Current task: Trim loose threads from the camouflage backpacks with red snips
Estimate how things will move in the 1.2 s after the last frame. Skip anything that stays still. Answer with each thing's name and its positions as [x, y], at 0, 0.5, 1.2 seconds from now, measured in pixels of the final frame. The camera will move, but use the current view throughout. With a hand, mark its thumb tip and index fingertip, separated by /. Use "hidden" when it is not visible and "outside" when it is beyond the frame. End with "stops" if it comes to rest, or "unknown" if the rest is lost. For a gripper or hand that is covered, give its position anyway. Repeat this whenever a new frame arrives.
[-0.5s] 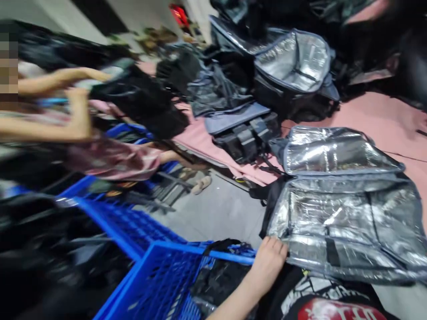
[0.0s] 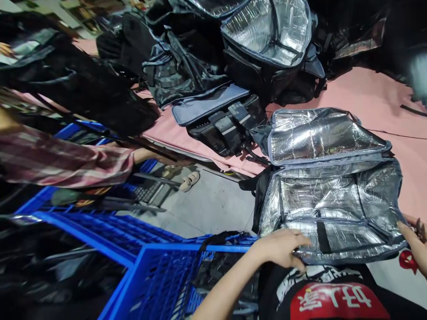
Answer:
red snips: [420, 232] outside [339, 216]
left hand: [303, 270]/[312, 246] [363, 263]/[366, 259] [330, 233]/[318, 234]
right hand: [397, 223]/[398, 217] [402, 222]/[403, 218] [337, 219]/[335, 215]

